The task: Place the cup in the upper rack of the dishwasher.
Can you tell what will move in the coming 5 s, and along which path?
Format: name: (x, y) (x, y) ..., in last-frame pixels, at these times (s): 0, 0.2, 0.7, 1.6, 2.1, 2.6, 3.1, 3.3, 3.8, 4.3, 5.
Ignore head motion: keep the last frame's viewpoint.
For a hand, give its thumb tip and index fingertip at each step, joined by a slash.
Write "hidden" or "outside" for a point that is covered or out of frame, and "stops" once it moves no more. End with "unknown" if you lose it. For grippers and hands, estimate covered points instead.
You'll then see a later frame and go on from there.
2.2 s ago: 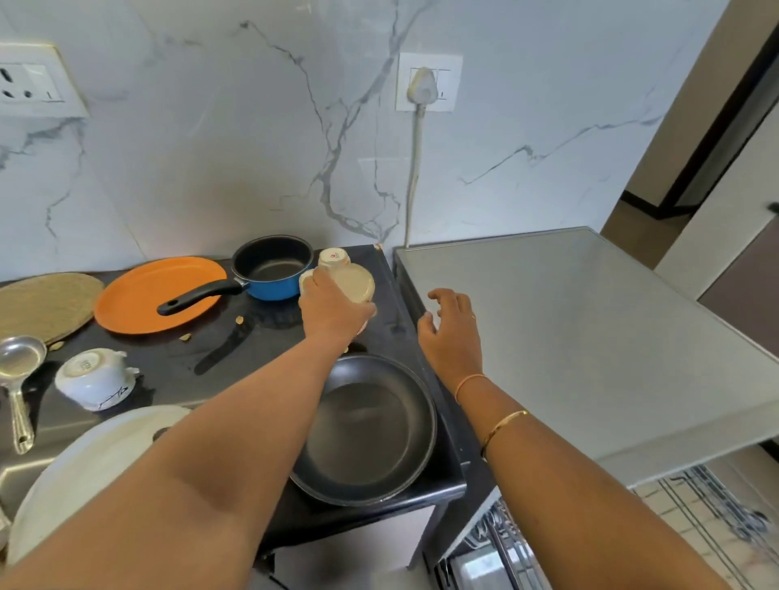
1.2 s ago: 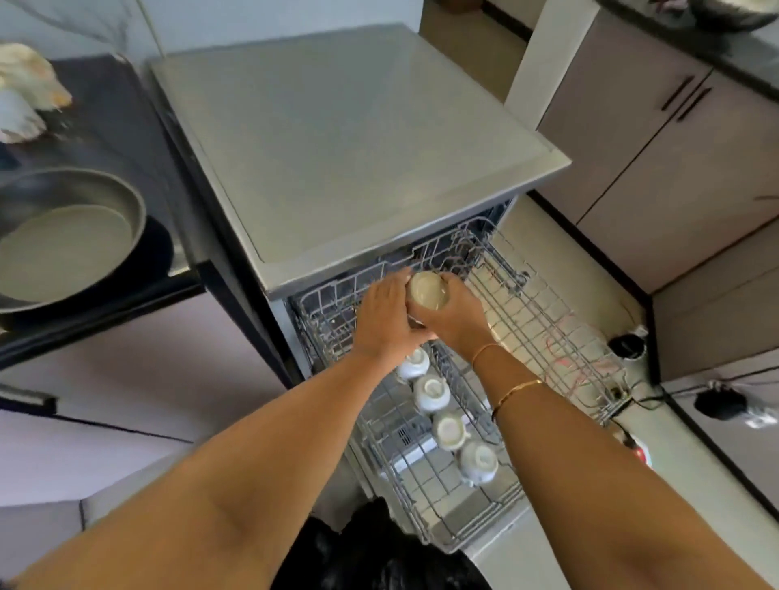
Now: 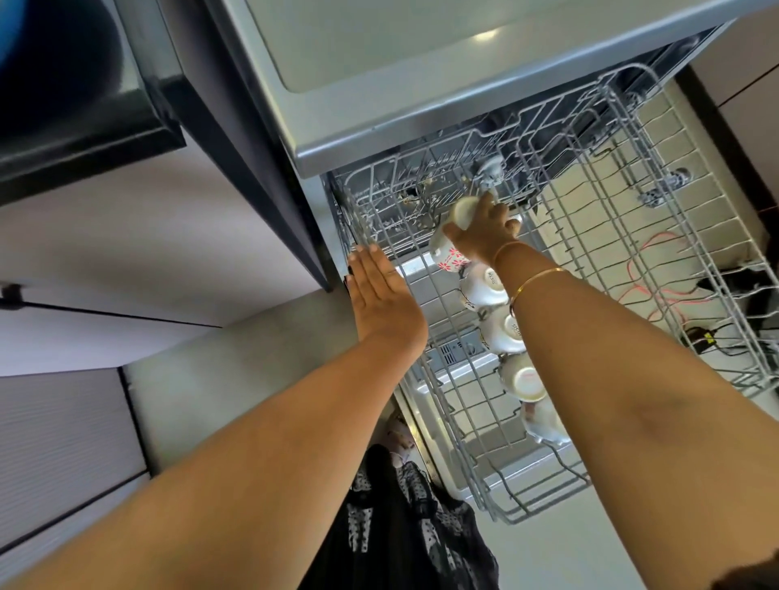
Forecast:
small cream cup with dark pattern: outside outside outside outside outside outside (631, 89) (601, 204) (473, 171) (435, 187) (430, 199)
left hand: (392, 312)/(366, 245) (394, 306)/(366, 241) (395, 234)/(392, 221) outside outside outside (599, 198)/(559, 70) (463, 275)/(444, 214) (414, 272)/(406, 220) (408, 270)/(407, 218) (407, 269)/(407, 215)
right hand: (442, 224)/(492, 190) (442, 215)/(498, 179) (458, 192)/(465, 156) outside outside unknown

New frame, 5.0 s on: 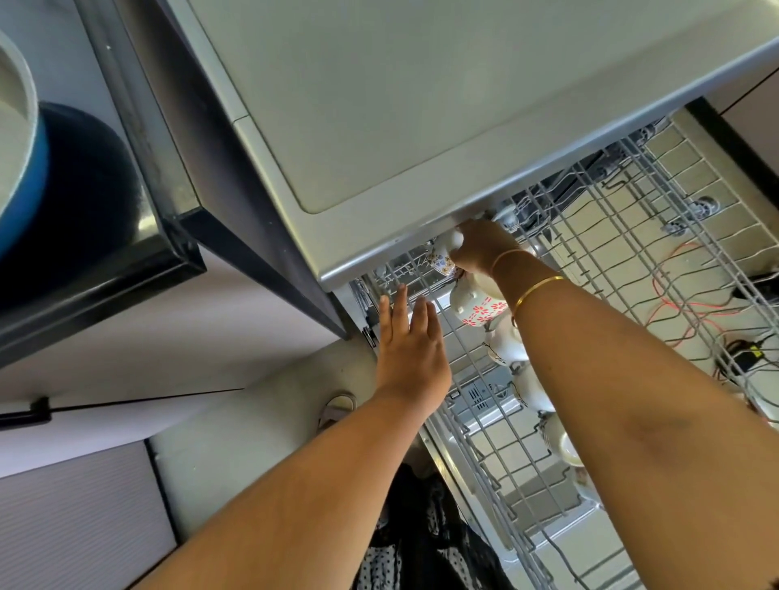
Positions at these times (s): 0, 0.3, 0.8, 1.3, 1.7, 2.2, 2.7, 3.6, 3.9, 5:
small cream cup with dark pattern: (446, 253) (444, 259) (444, 255) (452, 245) hidden hidden hidden hidden (461, 250) (461, 250)
small cup with orange pattern: outside outside outside outside outside outside outside outside outside (648, 424)
left hand: (433, 340)/(428, 283) (437, 340)/(428, 282) (435, 339)/(428, 282) (436, 334)/(427, 282) (509, 289)/(524, 234) unknown
right hand: (456, 258)/(456, 219) (439, 242)/(455, 226) (441, 247)/(456, 225) (453, 233)/(467, 207) (554, 232)/(563, 217) unknown

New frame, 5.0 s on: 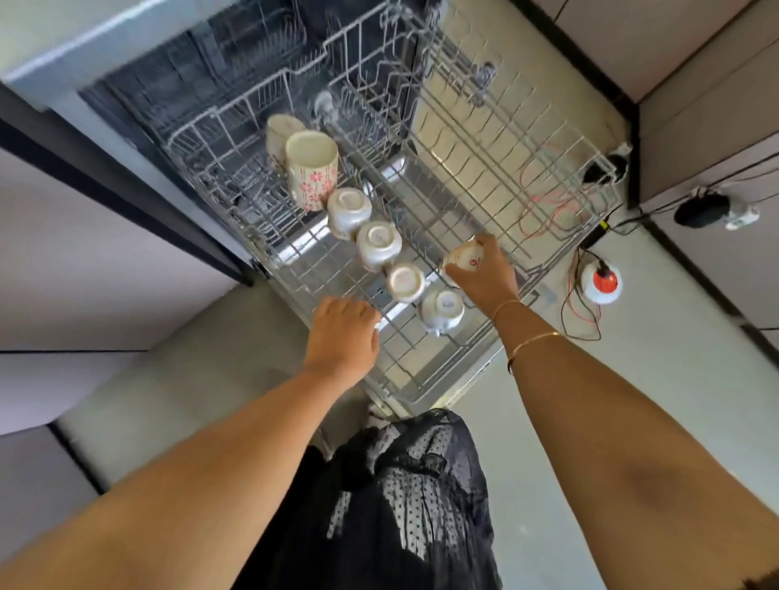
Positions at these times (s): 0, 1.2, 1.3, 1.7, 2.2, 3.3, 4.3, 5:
small cup with orange pattern: (465, 258) (453, 247) (451, 260) (448, 261) hidden hidden hidden (440, 270)
left hand: (375, 321)/(378, 311) (368, 323)/(374, 308) (367, 324)/(373, 310) (369, 321)/(375, 304) (368, 308)/(374, 289) unknown
right hand: (446, 266)/(472, 239) (441, 258)/(461, 222) (440, 275)/(449, 231) (436, 281)/(452, 226) (422, 251)/(434, 214) unknown

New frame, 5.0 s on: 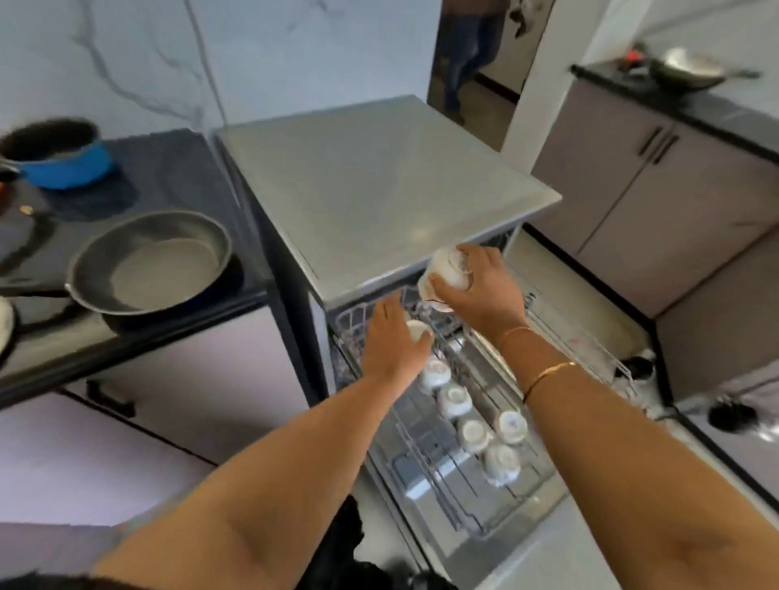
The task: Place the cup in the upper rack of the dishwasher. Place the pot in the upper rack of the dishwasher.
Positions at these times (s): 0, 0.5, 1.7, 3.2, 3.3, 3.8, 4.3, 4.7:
white teacup with black lettering: (446, 275) (497, 379) (482, 401) hidden hidden hidden (486, 401) (486, 401)
blue frying pan: (150, 262) (150, 262) (150, 262) (150, 262) (150, 262) (155, 255) (253, 218) (483, 230)
left hand: (429, 328)/(396, 293) (420, 428)/(394, 392) (423, 429)/(403, 388) (15, 302)/outside outside (37, 319)/(27, 323) (189, 319)/(193, 322) (471, 383)/(454, 360)
right hand: (431, 278)/(457, 248) (486, 387)/(506, 361) (492, 415)/(482, 374) (80, 320)/(68, 310) (61, 320)/(56, 308) (43, 313)/(38, 327) (176, 302)/(165, 305) (442, 340)/(455, 335)

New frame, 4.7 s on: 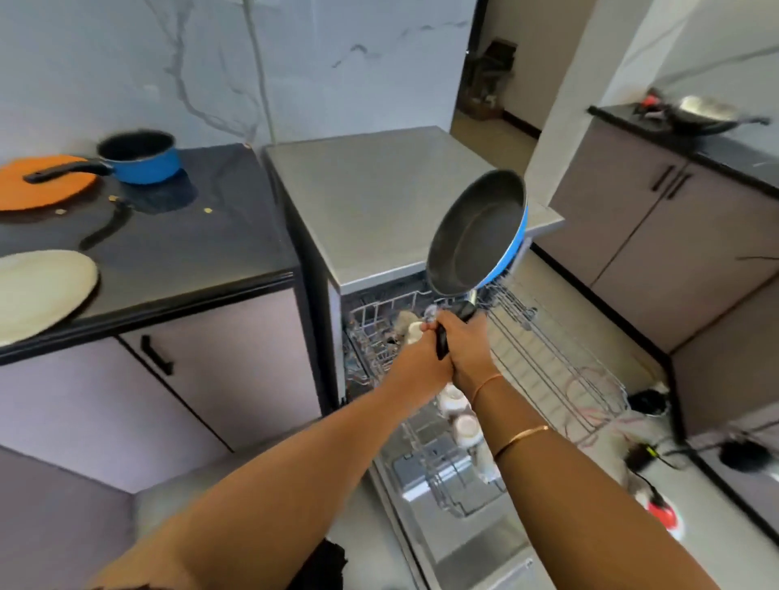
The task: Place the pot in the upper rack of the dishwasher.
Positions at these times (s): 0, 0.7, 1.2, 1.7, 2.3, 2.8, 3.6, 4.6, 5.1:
blue frying pan: (478, 232) (500, 325) (475, 325) (480, 324) (481, 316) (480, 318) (478, 320) stops
left hand: (454, 349)/(443, 333) (412, 386)/(398, 355) (405, 408)/(392, 373) (402, 418)/(390, 378) (404, 413)/(392, 372) (402, 422)/(391, 375) (404, 420)/(394, 374) (411, 392)/(392, 360) (374, 342)/(346, 323)
right hand: (435, 316)/(446, 313) (514, 356)/(522, 362) (491, 353)/(501, 352) (492, 356)/(499, 354) (469, 335)/(484, 339) (463, 339)/(480, 341) (460, 349)/(474, 351) (463, 344)/(486, 343) (401, 319)/(406, 319)

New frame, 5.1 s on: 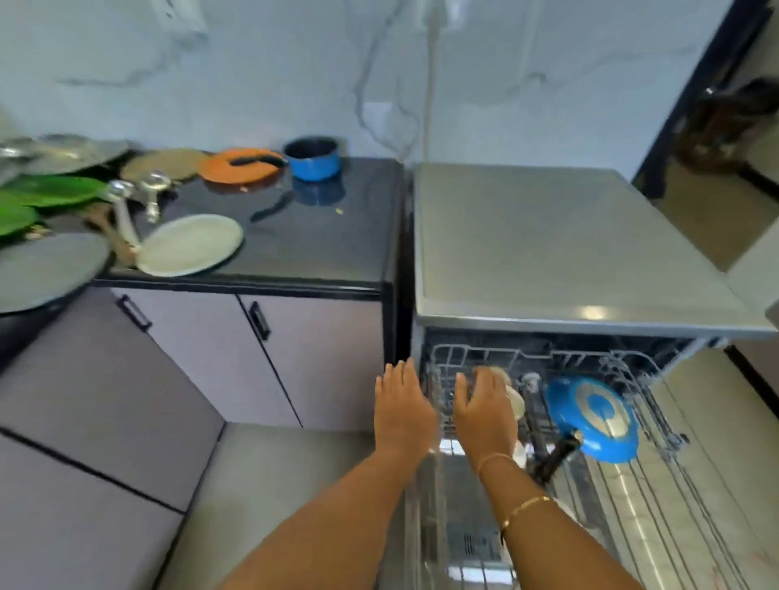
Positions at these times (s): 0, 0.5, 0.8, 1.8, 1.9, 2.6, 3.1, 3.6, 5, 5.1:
small blue saucepan: (312, 158) (312, 158) (312, 158) (310, 149) (305, 146) (392, 197) (609, 361) (643, 492) (636, 522) (637, 521)
left hand: (414, 388)/(402, 355) (278, 255)/(283, 229) (228, 204)/(228, 183) (237, 167)/(234, 153) (242, 171)/(242, 159) (324, 283)/(336, 277) (483, 490)/(495, 456) (490, 537)/(490, 485) (464, 537)/(472, 488) (465, 538)/(471, 487)
right hand: (462, 376)/(471, 377) (321, 245)/(329, 251) (278, 190)/(279, 199) (273, 154)/(266, 156) (281, 153)/(271, 157) (358, 255)/(339, 265) (577, 451)/(543, 462) (649, 566)/(658, 565) outside/(613, 588) outside/(612, 589)

